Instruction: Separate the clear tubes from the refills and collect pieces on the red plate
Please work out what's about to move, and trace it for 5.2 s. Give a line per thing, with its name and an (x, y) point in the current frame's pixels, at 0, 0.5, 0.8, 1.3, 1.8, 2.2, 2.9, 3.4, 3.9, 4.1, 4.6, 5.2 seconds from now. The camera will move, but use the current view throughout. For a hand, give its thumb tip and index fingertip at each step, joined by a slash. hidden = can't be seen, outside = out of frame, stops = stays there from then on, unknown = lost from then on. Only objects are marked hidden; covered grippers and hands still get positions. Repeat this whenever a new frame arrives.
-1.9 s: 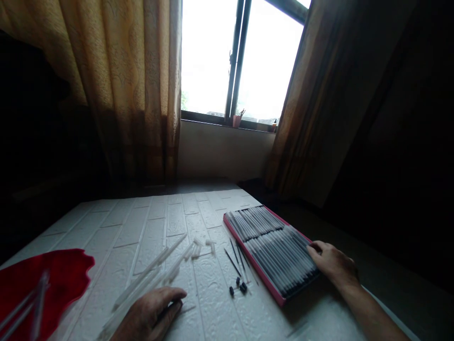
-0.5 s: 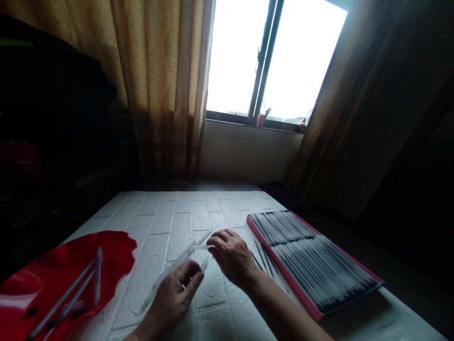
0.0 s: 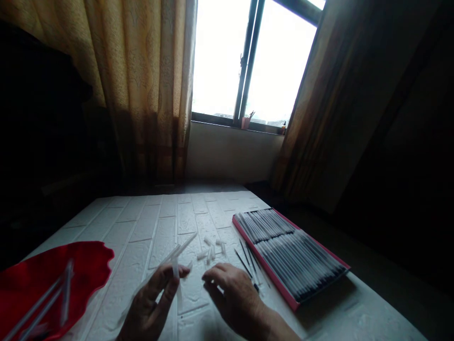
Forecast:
clear pen tube: (177, 278) (193, 288) (193, 287) (191, 287) (192, 290) (193, 290) (196, 294) stops
thin black refill: (243, 263) (240, 257) (235, 249) (237, 268) (206, 281) hidden hidden hidden hidden hidden hidden hidden
small black end plug: (251, 290) (251, 290) (251, 290) (246, 291) (241, 293) (238, 293) (214, 284) (213, 285) (214, 287) (211, 288) (212, 288) (211, 292)
left hand: (179, 283)/(184, 275) (191, 298)/(195, 285) (191, 295)/(194, 284) (188, 295)/(191, 282) (189, 298)/(195, 288) (190, 298)/(193, 286) (192, 300)/(197, 294) (192, 300)/(197, 293) (191, 300)/(196, 294) (191, 300)/(196, 295) (191, 300)/(196, 295) (194, 303)/(201, 295)
right hand: (212, 279)/(208, 283) (249, 261)/(243, 262) (239, 255)/(227, 250) (233, 267)/(222, 274) (216, 283)/(209, 258) (243, 295)/(238, 293) (215, 290)/(210, 289) (216, 288)/(206, 285) (211, 285)/(212, 289) (209, 288)/(212, 289) (211, 290)/(211, 291) (211, 289)/(212, 300)

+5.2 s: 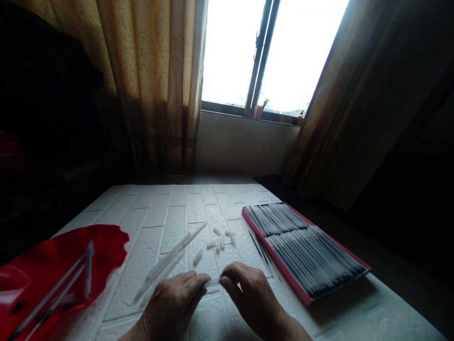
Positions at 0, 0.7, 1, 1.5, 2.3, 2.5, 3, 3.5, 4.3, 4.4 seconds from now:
clear pen tube: (210, 282) (210, 282) (211, 286) (212, 286) (213, 288) (213, 283) (211, 288) (226, 257) (218, 269) (218, 271)
left hand: (204, 289)/(211, 283) (204, 289)/(211, 284) (205, 291)/(211, 286) (205, 291)/(211, 286) (207, 292)/(213, 283) (204, 288)/(208, 285) (205, 286)/(207, 278) (197, 260)/(196, 259) (197, 261)/(200, 254) (198, 261)/(203, 257)
right hand: (222, 278)/(223, 288) (226, 282)/(222, 283) (224, 278)/(227, 297) (224, 284)/(225, 291) (226, 282)/(230, 297) (231, 275)/(234, 293) (221, 296)/(215, 285) (238, 271)/(230, 268) (227, 278)/(222, 283) (227, 280)/(222, 284)

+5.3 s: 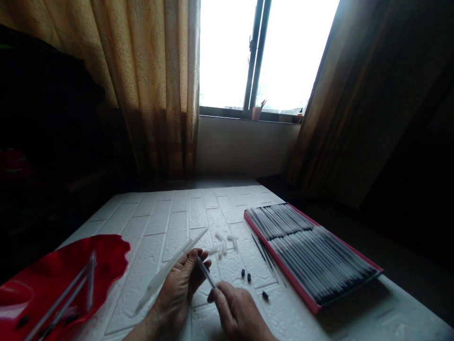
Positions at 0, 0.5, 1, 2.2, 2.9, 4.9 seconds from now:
clear pen tube: (208, 276) (209, 279) (237, 263) (331, 242) hidden hidden
clear pen tube: hidden hidden hidden hidden (166, 272) (193, 266)
thin black refill: (261, 252) (261, 252) (261, 252) (261, 252) hidden (260, 293)
small translucent pen cap: (198, 259) (200, 263) (224, 249) hidden hidden hidden
left hand: (196, 255)/(199, 252) (199, 256)/(199, 256) (201, 254)/(205, 253) (185, 244)/(184, 239) (168, 267)/(171, 268) (187, 253)/(185, 245)
right hand: (213, 288)/(208, 304) (212, 294)/(210, 304) (253, 273)/(247, 279) (339, 243)/(336, 240) (252, 240)/(245, 239) (246, 286)/(238, 285)

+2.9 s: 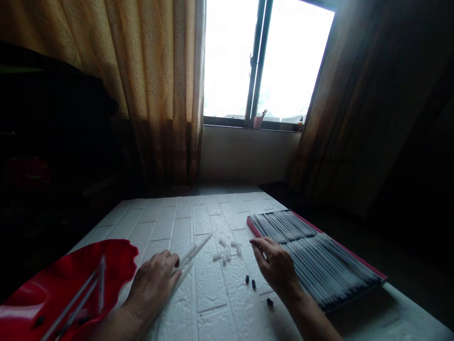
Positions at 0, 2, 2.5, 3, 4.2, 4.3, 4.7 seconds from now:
clear pen tube: (174, 275) (199, 268) (198, 268) (233, 291) (222, 275) stops
thin black refill: hidden (263, 292) (278, 293) (292, 293) hidden hidden hidden
small black end plug: (248, 279) (248, 279) (248, 279) (248, 279) (240, 258) (240, 259) (240, 262)
left hand: (175, 270)/(178, 271) (194, 256)/(192, 248) (193, 256)/(190, 247) (225, 284)/(218, 291) (220, 290)/(224, 293) stops
right hand: (256, 245)/(249, 244) (250, 285)/(243, 284) unknown

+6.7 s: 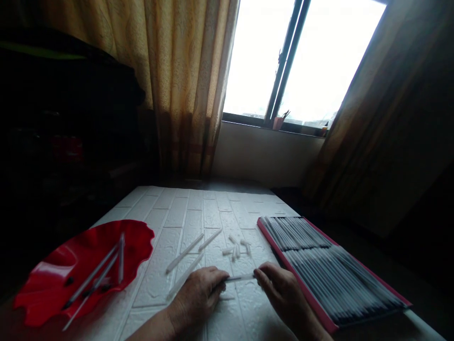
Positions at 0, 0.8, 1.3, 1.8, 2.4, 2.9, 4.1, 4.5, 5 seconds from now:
clear pen tube: (238, 278) (239, 280) (236, 266) (256, 246) (238, 268) (233, 283) (269, 264) (366, 273) hidden
small translucent pen cap: (227, 252) (227, 252) (227, 252) (227, 248) (218, 251) (218, 274) (254, 253) hidden hidden
left hand: (222, 286)/(230, 288) (222, 286)/(231, 288) (214, 272)/(224, 253) (229, 252)/(230, 250) (219, 255)/(218, 252) (219, 275)/(226, 274) (213, 271)/(224, 253) (208, 261)/(215, 253) (192, 245)/(194, 242)
right hand: (255, 271)/(259, 286) (258, 268)/(261, 286) (255, 274)/(248, 276) (267, 261)/(258, 254) (249, 280)/(239, 277) (245, 294)/(242, 298) (287, 277)/(277, 274) (373, 277)/(368, 275) (355, 268)/(351, 264)

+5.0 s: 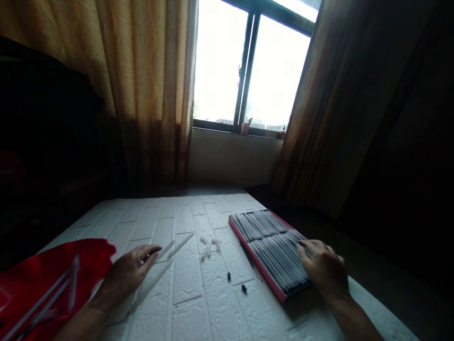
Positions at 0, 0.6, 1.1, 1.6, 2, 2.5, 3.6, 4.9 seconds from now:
clear pen tube: (151, 286) (160, 273) (167, 264) (157, 262) (164, 263) (169, 258) (164, 262) (191, 288)
thin black refill: hidden hidden hidden (246, 257) (242, 258) (237, 258) (185, 303) hidden
left hand: (157, 253)/(162, 251) (162, 273)/(158, 275) (170, 264)/(176, 258) (165, 246)/(165, 242) (175, 258)/(173, 245) (178, 264)/(178, 262) (158, 248)/(157, 248) (197, 283)/(201, 288)
right hand: (301, 246)/(299, 243) (232, 246)/(229, 248) (226, 245)/(224, 250) (239, 234)/(235, 234) (256, 269)/(251, 277) (250, 270)/(240, 253) (199, 319)/(181, 317) (201, 243)/(200, 254)

